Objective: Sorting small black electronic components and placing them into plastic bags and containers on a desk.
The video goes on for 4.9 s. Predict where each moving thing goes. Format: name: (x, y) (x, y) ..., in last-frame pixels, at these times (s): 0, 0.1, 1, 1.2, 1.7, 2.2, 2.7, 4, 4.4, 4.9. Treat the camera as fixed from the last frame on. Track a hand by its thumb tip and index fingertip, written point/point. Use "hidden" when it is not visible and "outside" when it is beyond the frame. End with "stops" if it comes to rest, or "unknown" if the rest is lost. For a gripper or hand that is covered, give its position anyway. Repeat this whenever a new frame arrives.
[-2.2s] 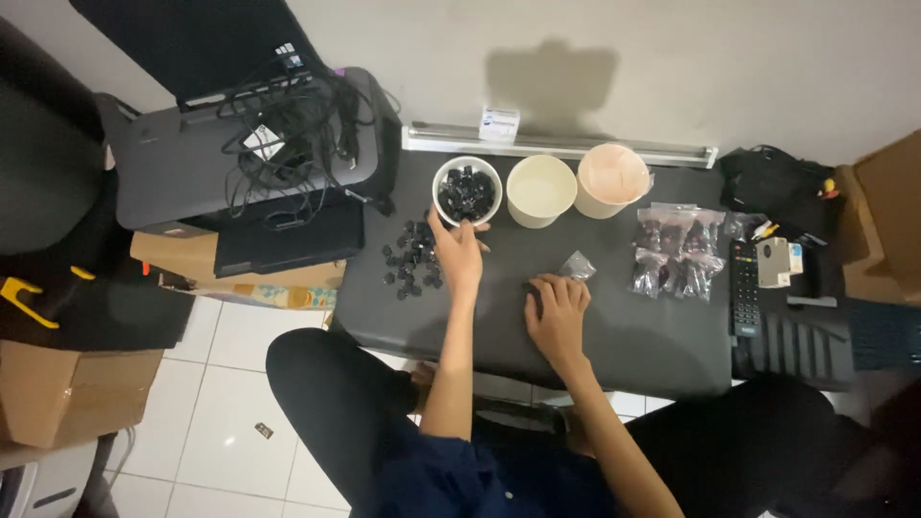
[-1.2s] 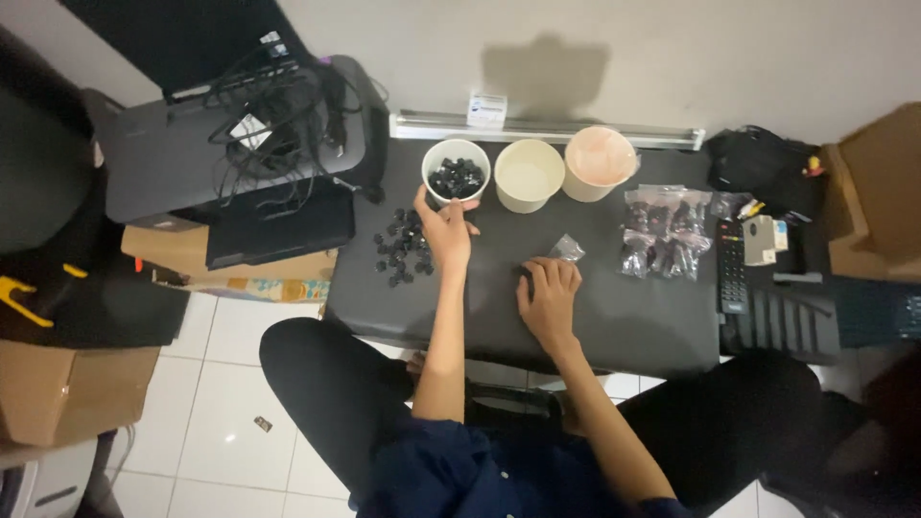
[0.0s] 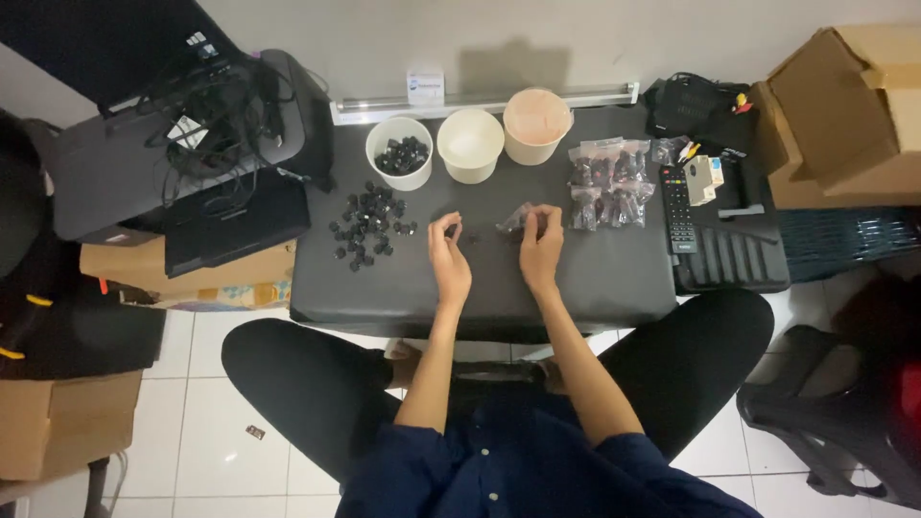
small clear zip bag: (517, 219) (513, 223) (479, 230) (480, 236) (476, 238) (471, 245) (481, 224) (490, 237) stops
left hand: (449, 233)/(458, 216) (455, 228)/(459, 213) (484, 241)/(475, 212) (483, 245)/(480, 219) (485, 240)/(475, 217) (428, 236)/(435, 216) (483, 231)/(473, 208) (482, 226)/(482, 227) (485, 228)/(488, 230) (487, 230)/(488, 234)
right hand: (534, 215)/(533, 214) (530, 215)/(530, 215) (472, 223)/(476, 229) (480, 221)/(485, 231) (478, 227)/(479, 233) (477, 254)/(474, 236) (486, 223)/(485, 207) (495, 227)/(499, 221) (498, 228)/(498, 225) (501, 231)/(501, 229)

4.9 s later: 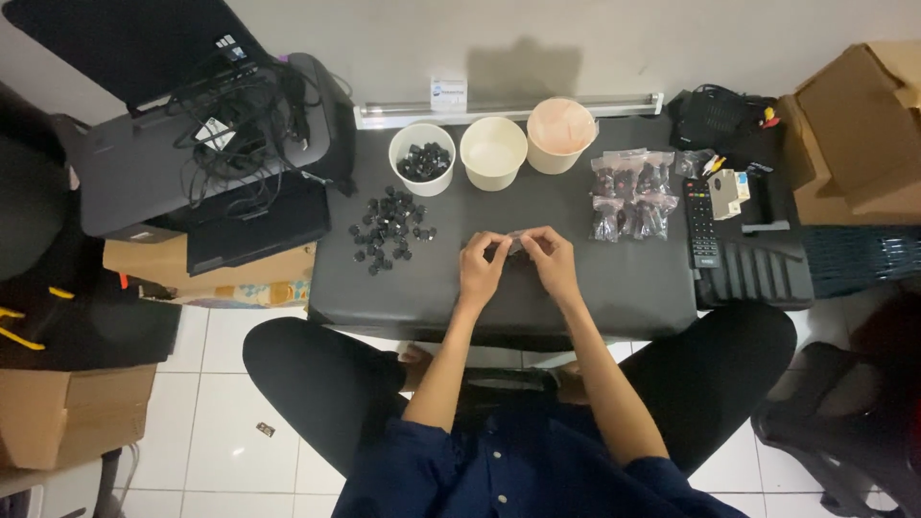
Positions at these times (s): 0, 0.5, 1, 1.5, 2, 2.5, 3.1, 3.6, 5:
small clear zip bag: (515, 242) (510, 247) (513, 233) (522, 217) (622, 230) (625, 226) (615, 227) hidden hidden
left hand: (507, 237)/(508, 241) (507, 237)/(507, 245) (512, 234)/(506, 236) (523, 233)/(512, 227) (604, 247)/(608, 224) (585, 247)/(595, 229) (422, 239)/(425, 226) (411, 241)/(409, 237) (390, 228)/(360, 211)
right hand: (521, 238)/(521, 236) (511, 241)/(514, 237) (510, 247)/(521, 234) (531, 234)/(534, 223) (634, 223)/(639, 222) (628, 226)/(648, 224) (454, 247)/(455, 239) (438, 242)/(434, 234) (423, 240)/(413, 210)

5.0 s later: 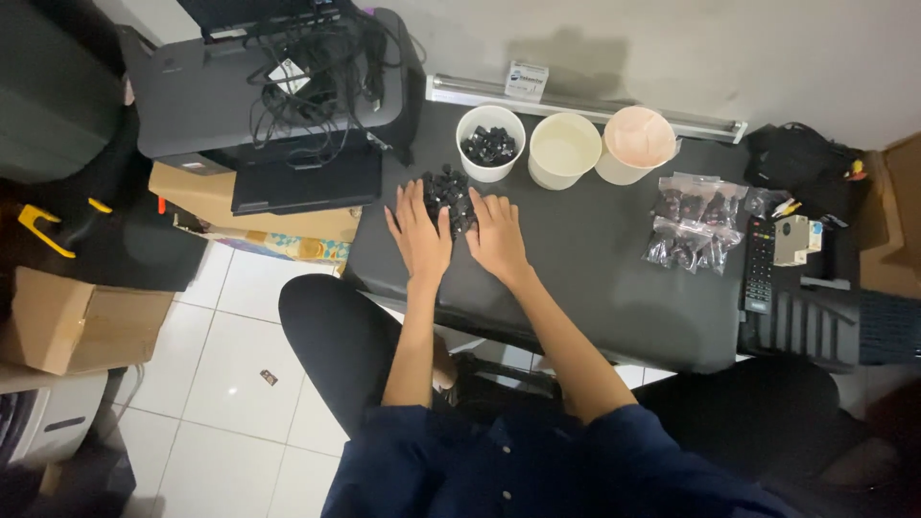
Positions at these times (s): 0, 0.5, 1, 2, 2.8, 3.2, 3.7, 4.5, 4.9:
small black component: hidden hidden hidden (450, 214) (557, 228) (556, 230) (549, 232) stops
small black component: hidden hidden hidden (466, 211) (569, 227) stops
left hand: (444, 205)/(418, 182) (450, 194)/(450, 171) (430, 205)/(432, 188) (460, 217)/(451, 214) (563, 233)/(556, 226) (560, 236)/(554, 228) (497, 219)/(512, 208) (457, 227)/(453, 220) (461, 224)/(458, 219)
right hand: (473, 224)/(470, 192) (447, 229)/(465, 189) (478, 210)/(477, 195) (467, 217)/(469, 212) (567, 234)/(575, 220) (578, 236)/(578, 222) (575, 233)/(572, 227) (478, 217)/(469, 211) (474, 216)/(476, 210)

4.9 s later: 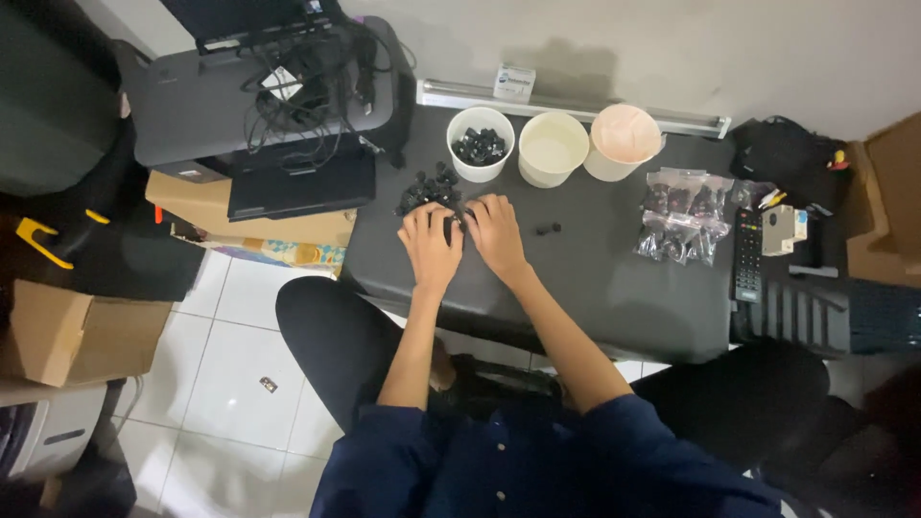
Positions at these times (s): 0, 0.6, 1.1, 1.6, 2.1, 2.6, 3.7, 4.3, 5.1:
small black component: (450, 220) (534, 225) (534, 225) (536, 225) hidden hidden (535, 230) stops
small black component: (466, 211) (581, 227) (566, 229) (561, 229) hidden hidden (564, 235) stops
left hand: (455, 224)/(452, 218) (539, 227)/(535, 223) (532, 231)/(534, 222) (526, 235)/(535, 221) (533, 236)/(535, 226) (532, 236)/(537, 227) (427, 221)/(421, 213) (429, 213)/(420, 216) (426, 216)/(430, 210)
right hand: (468, 216)/(470, 209) (578, 229)/(580, 219) (570, 233)/(571, 225) (571, 242)/(563, 223) (560, 241)/(551, 226) (561, 241)/(558, 225) (451, 221)/(445, 212) stops

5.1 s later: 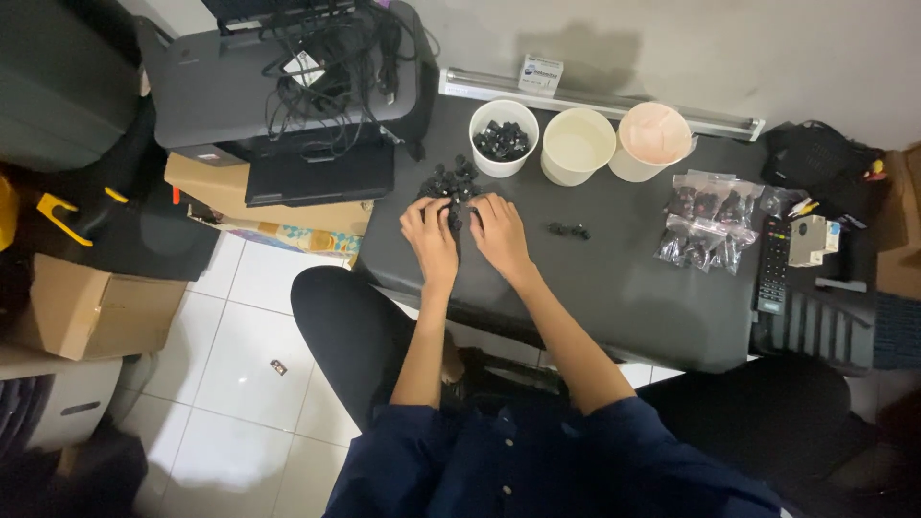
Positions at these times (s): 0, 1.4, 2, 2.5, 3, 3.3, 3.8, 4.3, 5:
small black component: hidden (437, 210) (519, 216) (573, 239) hidden hidden hidden hidden hidden
small black component: hidden (474, 210) (589, 214) (592, 231) hidden hidden hidden hidden hidden
left hand: (445, 210)/(448, 203) (447, 208)/(434, 223) (524, 219)/(512, 214) (574, 244)/(576, 236) (555, 239)/(561, 227) (559, 237)/(568, 225) (557, 240)/(566, 229) (554, 242)/(560, 224) (564, 239)/(567, 231)
right hand: (473, 213)/(471, 208) (474, 213)/(471, 206) (590, 219)/(593, 207) (590, 239)/(594, 226) (569, 244)/(582, 223) (571, 243)/(576, 226) (597, 239)/(597, 222) (570, 245)/(578, 228) (597, 236)/(596, 225)

